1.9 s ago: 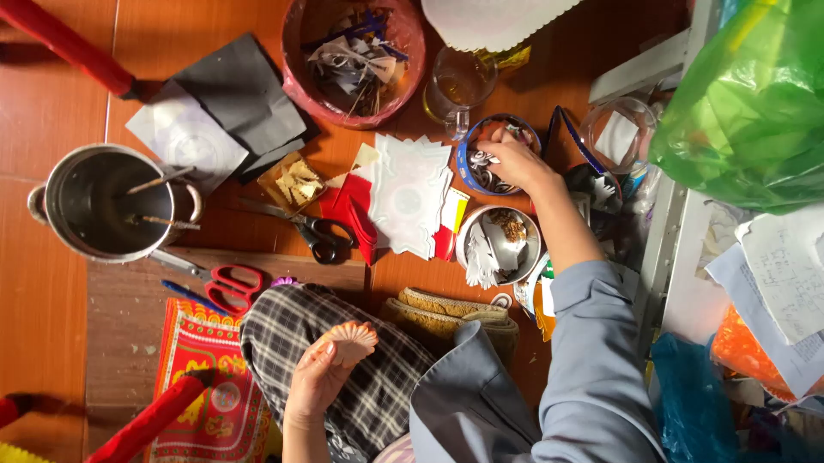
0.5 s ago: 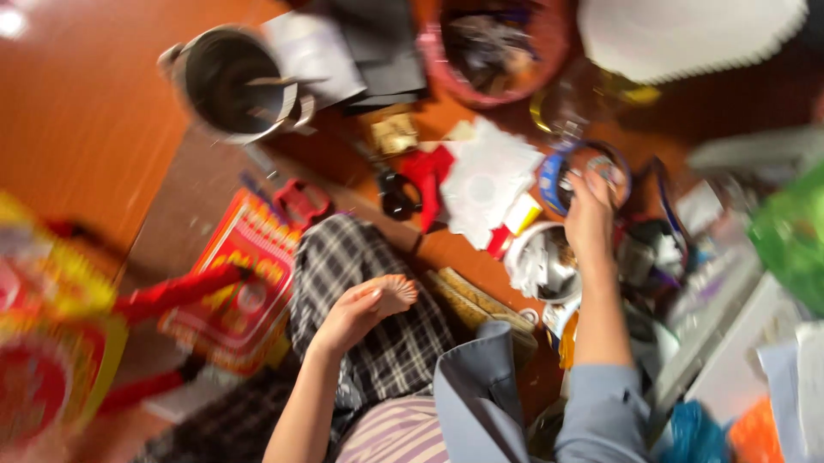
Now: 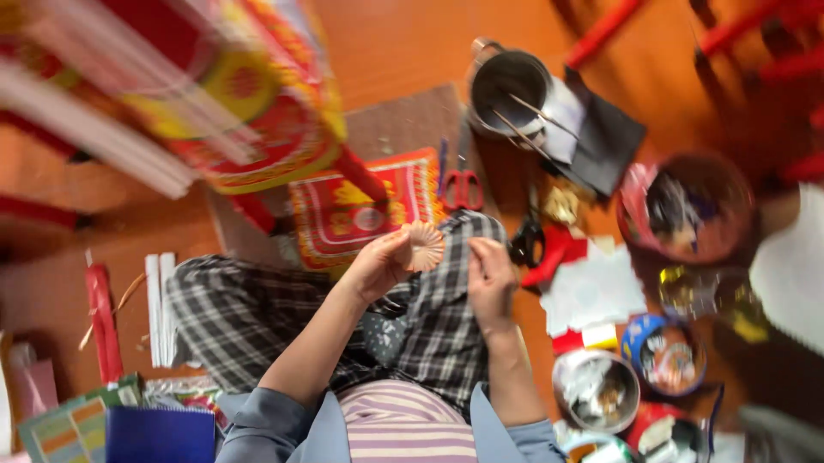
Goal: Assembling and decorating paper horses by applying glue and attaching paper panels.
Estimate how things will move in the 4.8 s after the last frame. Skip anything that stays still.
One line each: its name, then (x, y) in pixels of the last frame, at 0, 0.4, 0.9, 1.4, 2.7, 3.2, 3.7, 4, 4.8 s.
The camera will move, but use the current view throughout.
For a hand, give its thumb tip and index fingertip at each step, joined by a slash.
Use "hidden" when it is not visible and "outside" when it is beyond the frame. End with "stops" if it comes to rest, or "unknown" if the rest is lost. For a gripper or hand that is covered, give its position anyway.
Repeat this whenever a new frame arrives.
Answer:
peach paper flower: (424, 246) (350, 267) (363, 262) (361, 263) (371, 254) (369, 256) (365, 257) (353, 261) (280, 241)
left hand: (414, 225)/(413, 236) (344, 247)/(351, 253) (356, 247)/(371, 246) (351, 243)/(375, 249) (365, 239)/(379, 240) (363, 241)/(378, 243) (359, 242)/(374, 242) (343, 246)/(358, 242) (242, 234)/(271, 240)
right hand: (471, 251)/(465, 243) (432, 253)/(426, 242) (454, 226)/(451, 217) (440, 206)/(443, 204) (442, 204)/(445, 202) (440, 206)/(442, 204) (440, 205)/(442, 202) (435, 209)/(433, 206) (280, 291)/(265, 243)

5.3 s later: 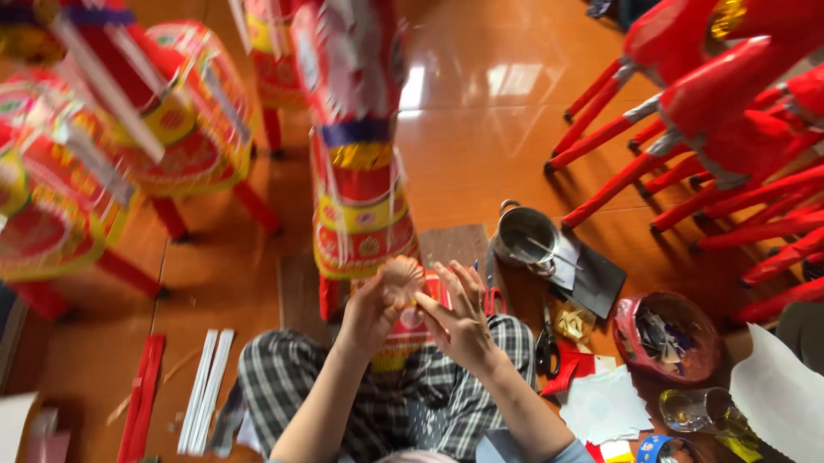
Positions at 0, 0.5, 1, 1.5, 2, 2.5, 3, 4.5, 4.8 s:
peach paper flower: (403, 277) (430, 268) (428, 265) (408, 259) (369, 147) outside outside outside outside
left hand: (382, 262)/(398, 270) (407, 256)/(425, 250) (408, 258)/(422, 263) (419, 280)/(416, 252) (363, 146)/(348, 138) outside outside outside (302, 15)/outside
right hand: (418, 311)/(413, 293) (421, 297)/(423, 263) (434, 290)/(421, 276) (420, 262)/(414, 261) (382, 135)/(398, 137) outside/(366, 0) outside (390, 52)/(365, 7) (402, 52)/(381, 18)

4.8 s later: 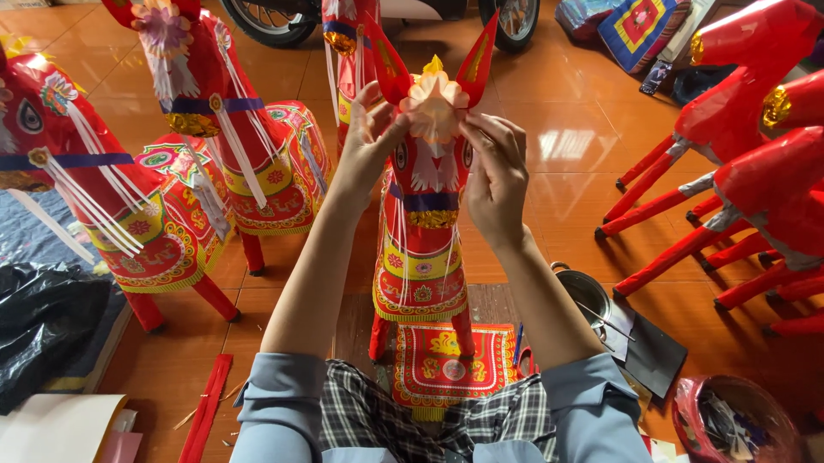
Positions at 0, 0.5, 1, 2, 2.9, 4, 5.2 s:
left hand: (403, 119)/(376, 81) (403, 151)/(426, 127) (402, 155)/(423, 124) (542, 397)/(544, 398) (590, 440)/(593, 440) stops
right hand: (476, 145)/(463, 123) (451, 160)/(448, 133) (435, 139)/(440, 101) outside outside outside outside

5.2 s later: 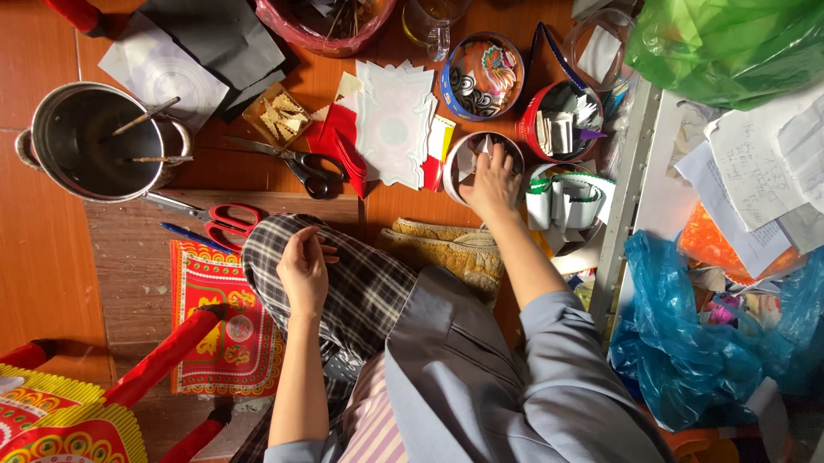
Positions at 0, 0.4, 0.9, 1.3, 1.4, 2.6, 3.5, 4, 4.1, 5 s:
round silver tin of paper cutouts: (483, 167) (483, 169) (484, 169) (485, 169) (485, 168) (487, 171) (490, 173) (486, 171) (486, 171) (499, 160)
right hand: (464, 189)/(479, 171) (486, 182)/(490, 161) (493, 179)/(491, 156) (485, 179)/(485, 159) (471, 185)/(473, 167) (523, 215)/(548, 196) (515, 183)/(522, 184) (506, 158)/(510, 157) (508, 155)/(510, 153) (471, 192)/(475, 182)

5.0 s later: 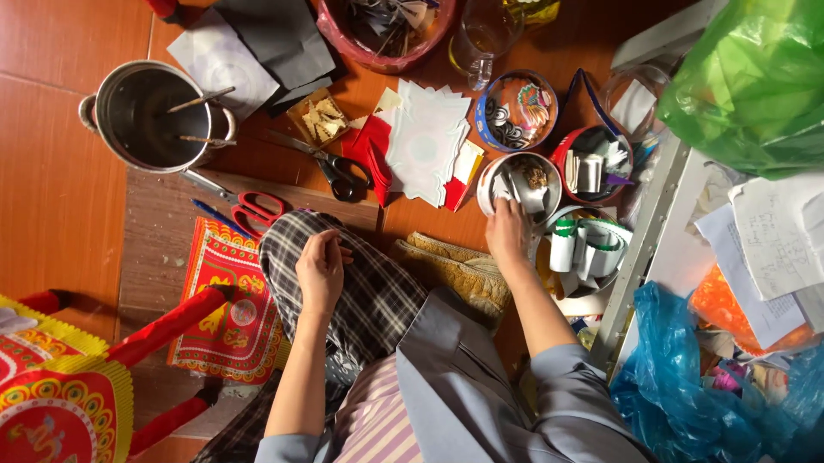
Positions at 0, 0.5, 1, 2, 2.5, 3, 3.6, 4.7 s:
small purple paper flower: hidden hidden hidden (295, 228) (321, 227) (344, 226) hidden (196, 436)
round silver tin of paper cutouts: (520, 189) (506, 198) stops
left hand: (332, 240)/(339, 233) (330, 246)/(336, 239) (324, 268)/(326, 256) (283, 332)/(279, 316) (297, 317)/(298, 316) (283, 336)/(284, 330) (287, 319)/(286, 319) (227, 395)/(231, 380)
right hand: (488, 216)/(494, 206) (421, 190)/(415, 160) (409, 201)/(404, 175) (403, 258)/(398, 256) (324, 208)/(322, 201) (355, 211)/(354, 205) (359, 247)/(354, 232) (191, 194)/(186, 191)

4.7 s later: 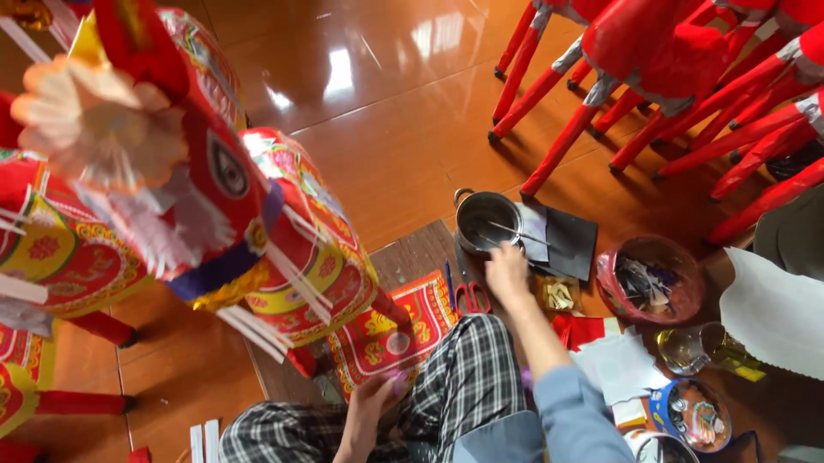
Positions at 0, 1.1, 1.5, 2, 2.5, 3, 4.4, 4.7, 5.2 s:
small purple paper flower: (397, 381) (390, 365) (391, 307) (383, 303) (387, 307) (386, 320) (235, 383) (168, 437) (130, 366)
wooden glue stick: hidden (468, 248) (446, 315) (416, 337) (457, 321) hidden hidden hidden hidden
left hand: (395, 380)/(401, 375) (391, 370)/(398, 353) (381, 307)/(391, 288) (379, 304)/(391, 287) (385, 307)/(392, 291) (380, 315)/(390, 296) (300, 333)/(297, 334) (262, 355)/(251, 357) (207, 314)/(187, 317)
right hand: (491, 266)/(489, 263) (483, 269)/(475, 269) (494, 343)/(483, 330) (475, 366)/(462, 348) (491, 337)/(481, 319) (439, 290)/(425, 275) (299, 355)/(290, 321) (282, 362)/(269, 296) (223, 282)/(234, 272)

